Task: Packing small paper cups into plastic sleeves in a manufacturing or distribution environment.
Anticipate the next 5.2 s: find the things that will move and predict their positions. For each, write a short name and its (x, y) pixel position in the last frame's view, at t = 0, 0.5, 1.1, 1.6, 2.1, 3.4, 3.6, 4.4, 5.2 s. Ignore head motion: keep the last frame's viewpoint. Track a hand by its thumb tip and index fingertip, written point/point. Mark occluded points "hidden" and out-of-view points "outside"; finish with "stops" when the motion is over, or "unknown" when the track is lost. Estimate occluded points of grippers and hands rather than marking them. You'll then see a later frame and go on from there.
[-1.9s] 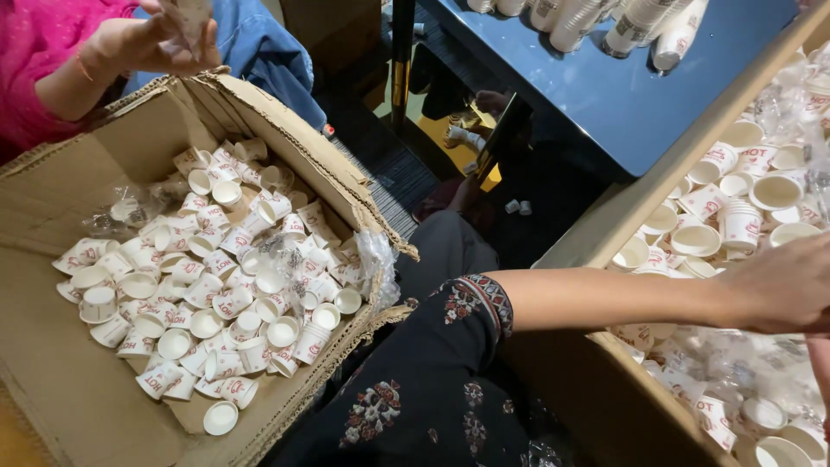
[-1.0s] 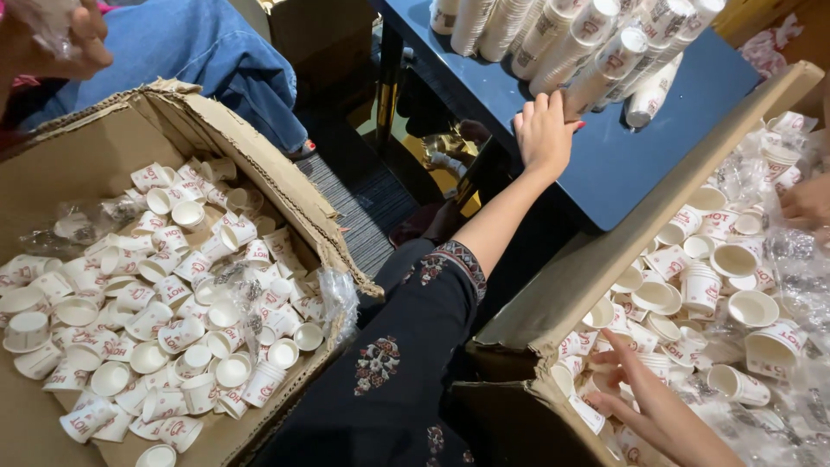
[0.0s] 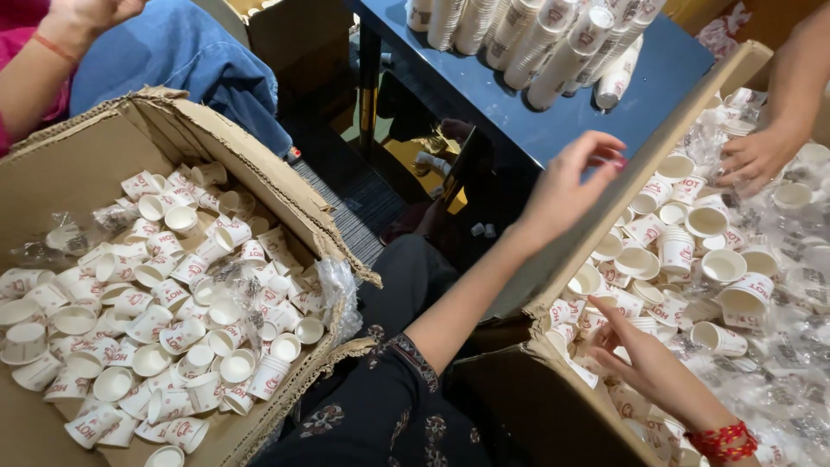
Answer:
left hand: (614, 169)/(616, 153) (604, 360)/(629, 336) (594, 337)/(600, 329) (608, 333)/(648, 314) (613, 322)/(657, 291) (603, 334)/(622, 296) (608, 335)/(628, 290) (610, 346)/(655, 321) (588, 338)/(614, 315)
right hand: (583, 354)/(589, 297) (576, 357)/(589, 335) (581, 384)/(579, 349) (616, 335)/(622, 311) (654, 342)/(647, 311) (634, 325)/(626, 296) (630, 323)/(632, 289) (613, 337)/(605, 308) (612, 351)/(611, 321)

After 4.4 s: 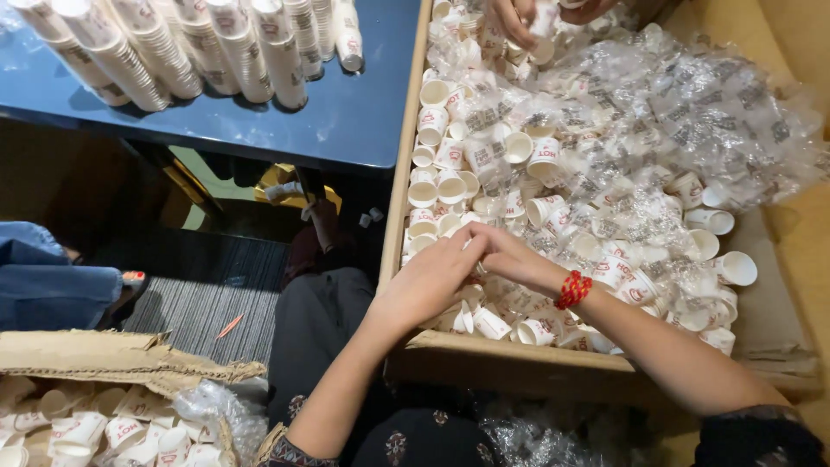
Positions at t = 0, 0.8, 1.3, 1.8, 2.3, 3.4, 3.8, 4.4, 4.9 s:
short stack of nested paper cups: hidden (478, 246) (474, 249) (478, 217) (464, 223) (472, 249) (464, 243) (464, 257) (471, 254)
left hand: (471, 280)/(485, 238) (461, 278)/(466, 244) (480, 262)/(469, 213) (472, 249)/(453, 198) (462, 249)/(467, 194) (468, 272)/(462, 204) (467, 265)/(470, 214) (476, 283)/(457, 235) (480, 289)/(460, 224)
right hand: (480, 261)/(460, 240) (490, 268)/(475, 244) (487, 255)/(473, 195) (502, 220)/(527, 160) (468, 283)/(476, 260) (479, 231)/(474, 214) (479, 233)/(472, 213) (479, 266)/(476, 247) (480, 235)/(472, 224)

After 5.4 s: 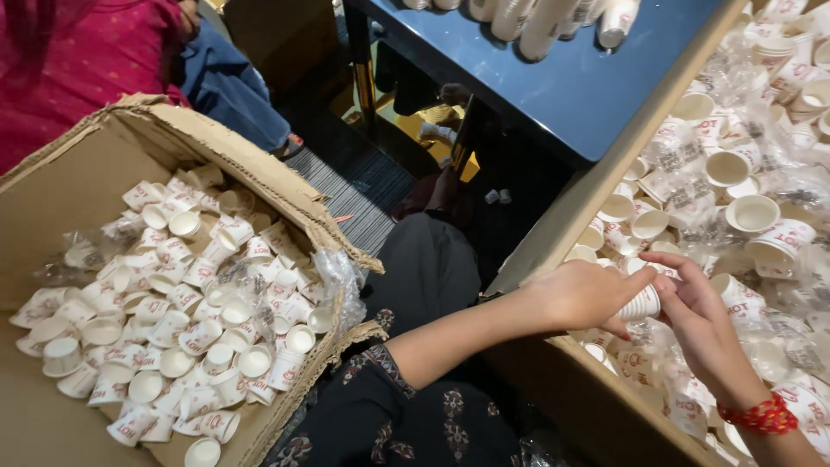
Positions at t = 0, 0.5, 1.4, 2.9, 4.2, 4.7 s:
short stack of nested paper cups: (638, 301) (627, 299) (630, 294) (642, 267) (618, 299) (637, 279)
left hand: (627, 337)/(642, 279) (618, 323)/(629, 282) (626, 321)/(645, 266) (646, 299)/(653, 233) (607, 322)/(632, 282) (630, 310)/(655, 258)
right hand: (656, 281)/(643, 256) (598, 315)/(604, 290) (607, 321)/(602, 306) (681, 262)/(673, 231) (571, 330)/(564, 326) (635, 295)/(625, 286)

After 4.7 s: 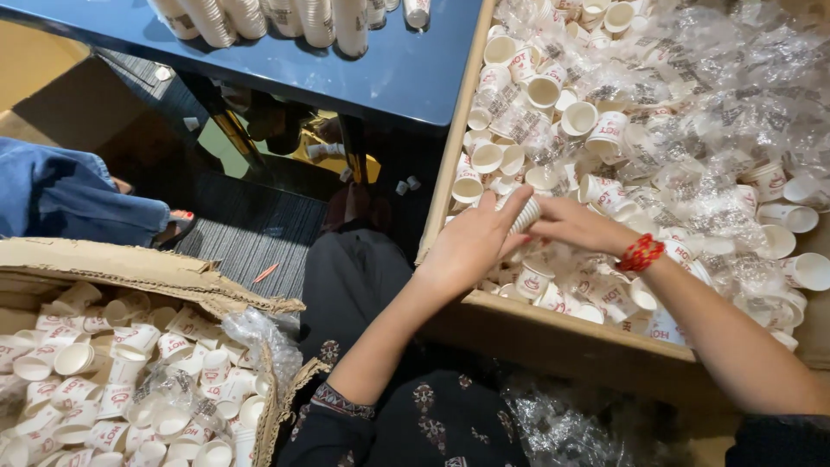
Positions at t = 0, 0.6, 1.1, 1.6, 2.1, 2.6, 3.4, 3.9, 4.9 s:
short stack of nested paper cups: (520, 214) (535, 211) (539, 207) (532, 216) (522, 215) (532, 208) (533, 228) (529, 238) (520, 212)
left hand: (526, 243)/(525, 190) (534, 240)/(539, 174) (536, 249)/(539, 177) (520, 253)/(538, 180) (517, 252)/(530, 176) (527, 245)/(537, 168) (519, 257)/(548, 193) (516, 265)/(544, 205) (515, 246)/(524, 167)
right hand: (532, 227)/(524, 222) (561, 178)/(545, 189) (568, 176)/(535, 181) (512, 292)/(498, 276) (497, 283)/(478, 279) (572, 149)/(559, 152) (526, 214)/(514, 209) (512, 263)/(503, 249) (544, 180)/(521, 196)

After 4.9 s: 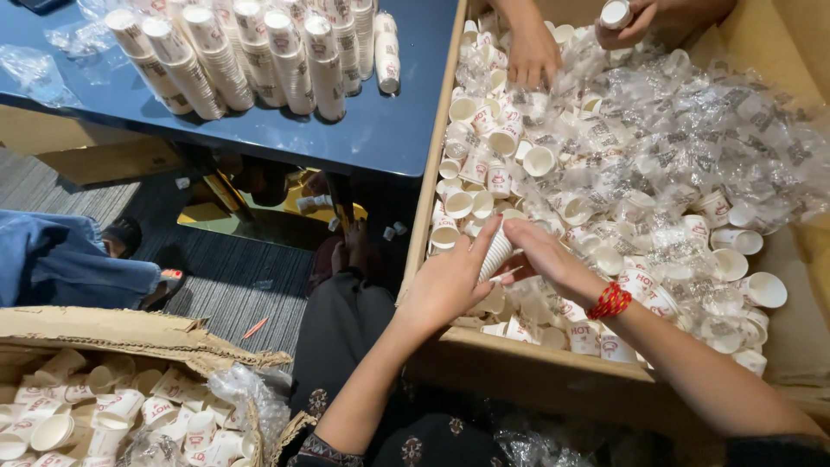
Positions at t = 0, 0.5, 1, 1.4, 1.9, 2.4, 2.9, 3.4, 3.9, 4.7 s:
short stack of nested paper cups: (493, 254) (502, 262) (501, 267) (502, 261) (505, 260) (510, 266) (521, 273) (515, 274) (507, 265) (501, 255)
white paper cup with red print: hidden hidden hidden (552, 229) (545, 244) (544, 245) hidden hidden hidden hidden
left hand: (492, 286)/(492, 212) (493, 290)/(509, 222) (498, 298)/(505, 233) (491, 295)/(499, 226) (495, 290)/(517, 223) (499, 297)/(522, 234) (503, 308)/(542, 243) (496, 303)/(524, 242) (498, 296)/(511, 231) (491, 291)/(503, 224)
right hand: (512, 223)/(495, 238) (517, 233)/(503, 235) (501, 317)/(487, 301) (539, 223)/(535, 230) (531, 210)/(524, 223) (520, 210)/(513, 218) (501, 228)/(497, 238) (497, 243)/(493, 244) (487, 311)/(486, 297) (532, 219)/(526, 217)

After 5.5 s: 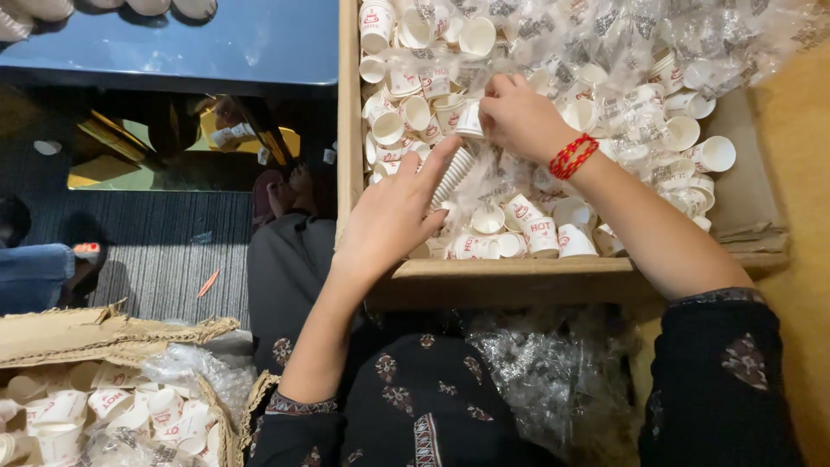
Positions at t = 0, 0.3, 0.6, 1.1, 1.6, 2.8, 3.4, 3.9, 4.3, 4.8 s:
short stack of nested paper cups: (450, 174) (446, 175) (448, 170) (449, 180) (455, 185) (449, 176) (392, 157) outside (220, 7) (191, 10)
left hand: (442, 215)/(453, 132) (439, 214)/(447, 134) (439, 212)/(444, 132) (437, 226)/(459, 140) (443, 226)/(466, 142) (443, 216)/(455, 133) (339, 122)/(376, 70) (256, 1)/outside (253, 21)/outside (227, 56)/(172, 22)
right hand: (492, 131)/(489, 122) (473, 141)/(469, 90) (468, 126)/(461, 125) (434, 162)/(416, 153) (500, 146)/(515, 146) (492, 93)/(475, 92) (419, 143)/(393, 95) (276, 71)/(276, 54) (380, 55)/outside (440, 7)/outside

